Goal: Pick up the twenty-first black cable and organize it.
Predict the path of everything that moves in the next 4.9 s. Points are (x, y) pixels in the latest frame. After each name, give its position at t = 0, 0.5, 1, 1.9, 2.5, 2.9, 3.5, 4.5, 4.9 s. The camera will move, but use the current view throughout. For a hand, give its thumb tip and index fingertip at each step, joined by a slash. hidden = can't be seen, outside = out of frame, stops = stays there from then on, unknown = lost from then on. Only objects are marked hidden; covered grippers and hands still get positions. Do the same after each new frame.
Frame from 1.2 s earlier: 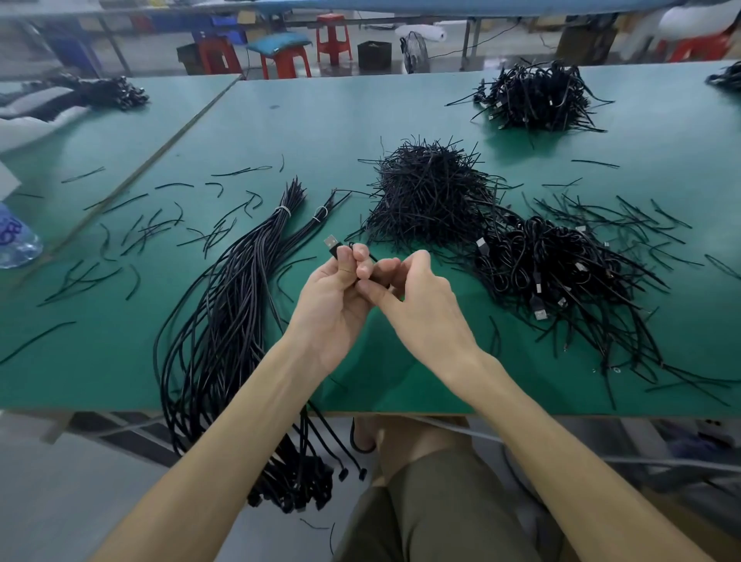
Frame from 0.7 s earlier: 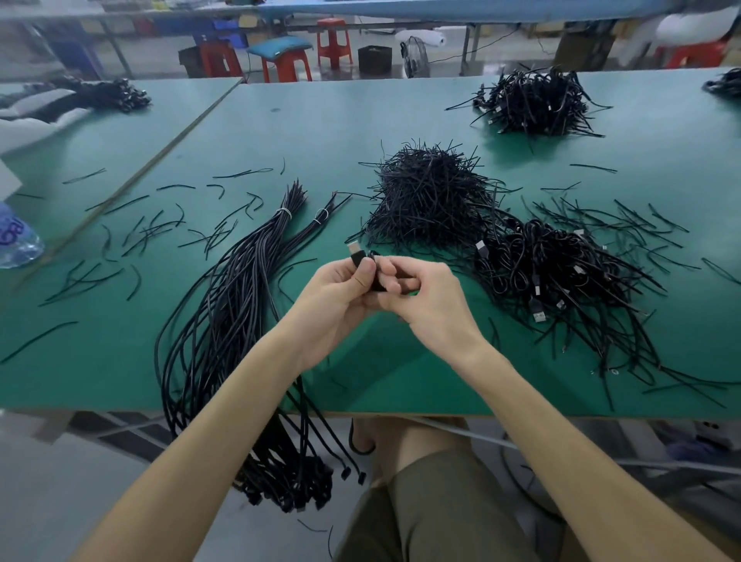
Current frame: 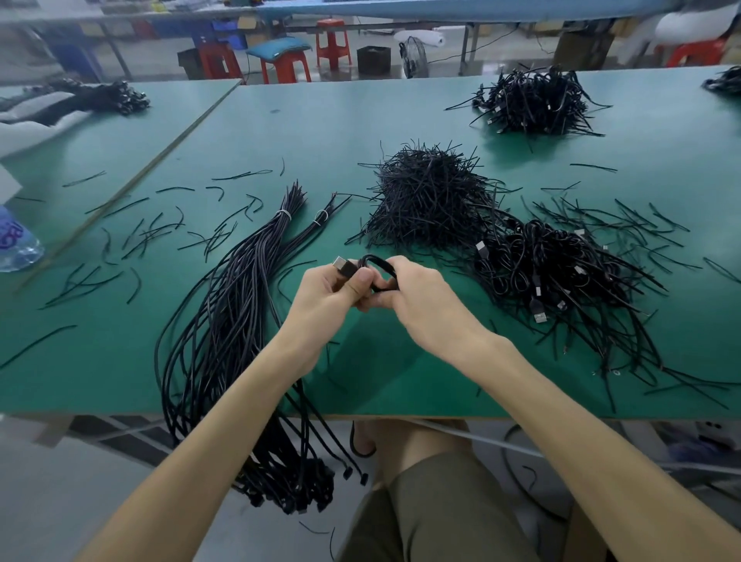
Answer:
black USB cable: (375, 269) (381, 281) (381, 292) (348, 251) (348, 249) (355, 254) (381, 271) (355, 267) (363, 271)
black twist tie: hidden hidden hidden hidden hidden (343, 252) (366, 260) (347, 278) (362, 281)
left hand: (367, 272)/(380, 286) (373, 269)/(364, 279) (380, 287)/(358, 309) (336, 249)/(343, 280) (338, 248)/(342, 278) (344, 249)/(347, 283) (368, 264)/(352, 298) (344, 256)/(342, 285) (353, 256)/(355, 294)
right hand: (379, 294)/(381, 285) (412, 294)/(395, 297) (405, 298)/(391, 300) (418, 217)/(425, 223) (371, 258)/(382, 251) (354, 275)/(366, 272) (353, 271)/(358, 245) (350, 282)/(354, 272) (369, 281)/(372, 287)

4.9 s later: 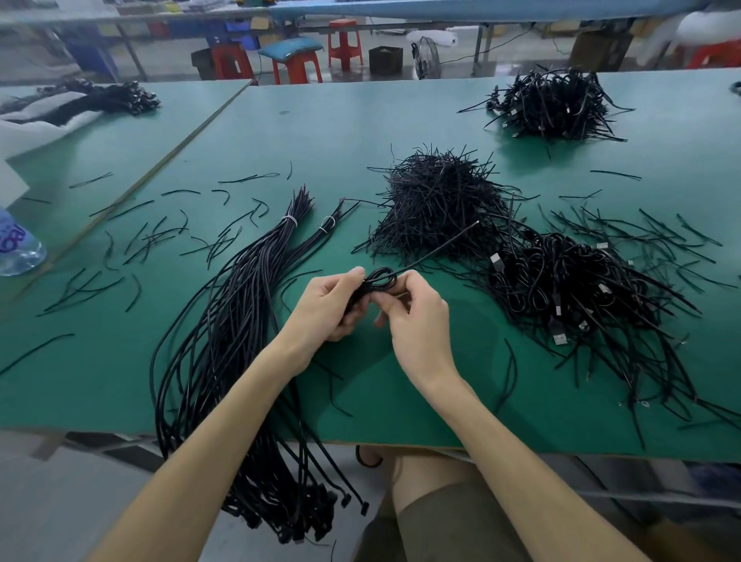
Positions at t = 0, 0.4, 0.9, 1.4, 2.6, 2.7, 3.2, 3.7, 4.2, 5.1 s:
black USB cable: (370, 284) (372, 292) (374, 296) (391, 281) (374, 297) (374, 299) (390, 285) (383, 283) (396, 282) (387, 281)
black twist tie: (369, 294) (380, 294) (379, 299) (391, 291) (380, 295) (381, 295) (389, 293) (381, 294) hidden hidden
left hand: (360, 268)/(362, 309) (352, 266)/(366, 271) (357, 303)/(391, 265) (385, 289)/(385, 268) (365, 276)/(390, 270) (362, 283)/(393, 273) (386, 268)/(352, 300) (382, 258)/(367, 274) (404, 296)/(386, 266) (396, 253)/(354, 290)
right hand: (377, 294)/(380, 301) (392, 292)/(390, 301) (389, 300)/(390, 306) (389, 304)/(386, 307) (392, 305)/(388, 309) (391, 302)/(390, 309) (399, 308)/(388, 307) (393, 307)/(388, 308) (397, 306)/(402, 309) (387, 299)/(385, 306)

